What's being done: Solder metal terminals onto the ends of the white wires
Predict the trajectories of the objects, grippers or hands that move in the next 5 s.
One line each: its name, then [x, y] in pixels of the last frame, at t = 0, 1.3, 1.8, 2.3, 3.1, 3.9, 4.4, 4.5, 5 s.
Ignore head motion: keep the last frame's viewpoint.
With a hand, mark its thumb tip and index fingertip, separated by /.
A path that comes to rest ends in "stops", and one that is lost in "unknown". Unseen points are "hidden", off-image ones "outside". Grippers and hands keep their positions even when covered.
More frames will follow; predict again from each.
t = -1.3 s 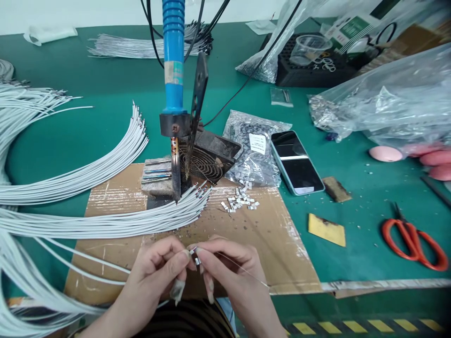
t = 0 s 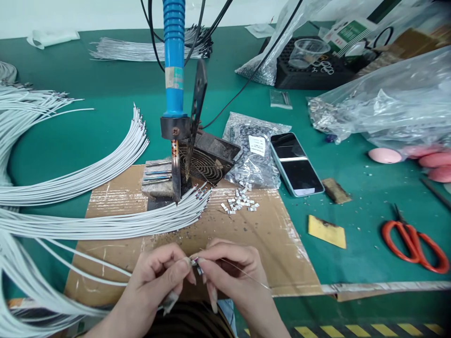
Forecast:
white wire: [88, 257] [85, 270] [86, 266] [86, 267] [88, 267] stops
small metal terminal: [199, 269] [189, 253] [204, 246] [192, 244] [187, 247] [192, 246] [187, 245] [187, 245] [198, 238]
thin solder wire: [241, 269] [233, 269] [244, 261] [237, 262] [233, 264] [237, 263] [230, 273] [232, 271] [243, 261]
left hand: [189, 255]/[189, 285] [188, 246]/[180, 263] [185, 241]/[177, 255] [184, 239]/[175, 248] [188, 241]/[176, 249] [190, 239]/[175, 247] [190, 238]/[176, 247] [191, 238]/[176, 248] [185, 237]/[177, 248]
right hand: [192, 264]/[193, 262] [190, 253]/[180, 252] [203, 240]/[195, 242] [193, 239]/[190, 239] [188, 244]/[184, 243] [191, 242]/[187, 243] [192, 248]/[184, 244] [194, 249]/[185, 244] [200, 236]/[197, 236]

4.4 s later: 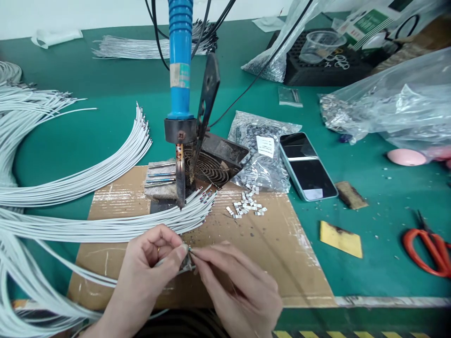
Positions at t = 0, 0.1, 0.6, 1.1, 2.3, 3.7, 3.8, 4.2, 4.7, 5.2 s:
white wire: [88, 274] [88, 274] [90, 274] [92, 273] [95, 271] [90, 254] [90, 254] [88, 255] stops
small metal terminal: [191, 253] [191, 253] [203, 245] [194, 251] [195, 243] [186, 210] stops
thin solder wire: [238, 286] [241, 284] [252, 273] [246, 278] [241, 273] [225, 248] stops
left hand: [195, 246]/[180, 255] [196, 246]/[180, 255] [190, 244]/[181, 256] [187, 245]/[181, 259] [193, 243]/[186, 250] [179, 208]/[176, 215] [179, 209]/[176, 215] stops
right hand: [196, 255]/[188, 253] [199, 257]/[189, 253] [205, 243]/[202, 243] [197, 247]/[191, 248] [205, 240]/[192, 237] [199, 221]/[202, 233] stops

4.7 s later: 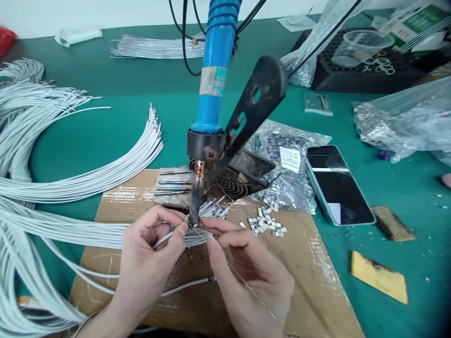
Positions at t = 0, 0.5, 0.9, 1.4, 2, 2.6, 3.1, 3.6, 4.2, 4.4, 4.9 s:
white wire: [90, 272] [89, 274] [87, 273] [89, 274] [89, 276] [85, 279] [88, 280] [88, 277] [84, 278] [86, 280] [92, 282]
right hand: [210, 238]/[212, 254] [210, 238]/[213, 254] [208, 238]/[212, 252] [208, 238]/[211, 251] [208, 237]/[209, 252] [206, 238]/[207, 249] [206, 237]/[207, 252] [206, 236]/[207, 248] [205, 236]/[205, 247] [205, 235]/[203, 245] [204, 238]/[203, 250]

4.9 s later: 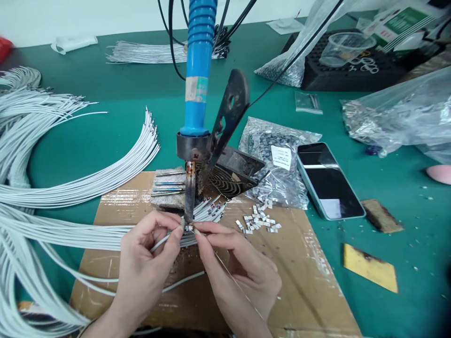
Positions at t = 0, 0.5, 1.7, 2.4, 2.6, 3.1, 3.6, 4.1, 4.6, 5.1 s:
white wire: [90, 277] [74, 311] [84, 310] stops
small metal terminal: [190, 227] [202, 261] [211, 306] hidden hidden hidden hidden hidden hidden hidden
thin solder wire: [233, 279] hidden hidden [257, 304] [254, 311] [254, 313] [256, 316] [247, 322] [247, 326] [241, 328]
white wire: hidden hidden hidden [86, 289] [85, 291] [90, 267] [90, 270] [87, 270] [87, 271] [84, 273]
small metal terminal: hidden hidden hidden [208, 274] [201, 282] [203, 287] [206, 297] [203, 293] [199, 285] [197, 282]
left hand: [182, 226]/[183, 235] [192, 257]/[191, 272] unknown
right hand: [199, 237]/[198, 248] [279, 241]/[268, 244] [266, 236]/[262, 233] [210, 268]/[205, 270] [203, 278]/[195, 273] [202, 278]/[194, 277] [201, 289]/[200, 298] [201, 285]/[191, 289] [198, 280]/[190, 281] [202, 286]/[188, 283]

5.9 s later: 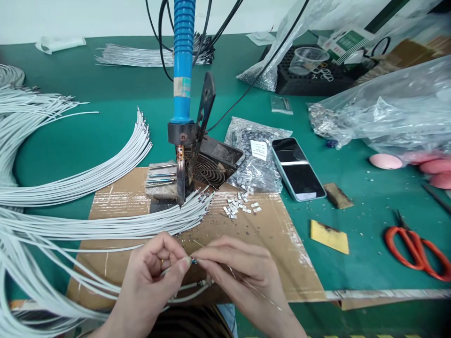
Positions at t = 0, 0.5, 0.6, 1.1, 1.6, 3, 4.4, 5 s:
thin solder wire: [240, 277] [239, 281] [238, 280] [236, 269] [232, 269] [230, 270] [226, 275] [239, 261]
small metal terminal: [194, 260] [193, 257] [193, 257] [196, 254] [193, 256] [189, 258] [190, 255] [196, 243]
left hand: [201, 256]/[183, 268] [196, 262]/[189, 270] [195, 262]/[190, 269] [190, 247]/[178, 255] [189, 249]/[178, 256] [187, 250]/[184, 259] [196, 239]/[182, 256] [194, 248]/[186, 253]
right hand: [199, 260]/[186, 255] [198, 260]/[183, 259] [199, 258]/[186, 264] [197, 250]/[191, 248] [192, 252]/[188, 250] [191, 251]/[184, 253] [191, 250]/[186, 255] [198, 238]/[196, 241]

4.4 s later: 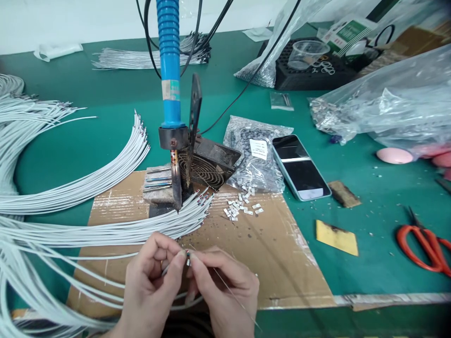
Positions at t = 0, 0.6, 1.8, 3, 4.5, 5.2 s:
thin solder wire: [225, 284] [239, 269] [241, 273] [239, 274] [240, 271] [236, 271]
small metal terminal: [188, 262] [194, 250] [199, 247] [195, 251] [196, 259] [189, 255]
left hand: [194, 246]/[180, 264] [193, 254]/[184, 260] [188, 247]/[180, 254] [185, 242]/[182, 254] [184, 251]/[179, 264] [180, 243]/[176, 255]
right hand: [189, 257]/[185, 262] [196, 244]/[194, 248] [202, 246]/[198, 247] [198, 248]/[192, 243] [195, 252]/[191, 265] [191, 247]/[184, 245]

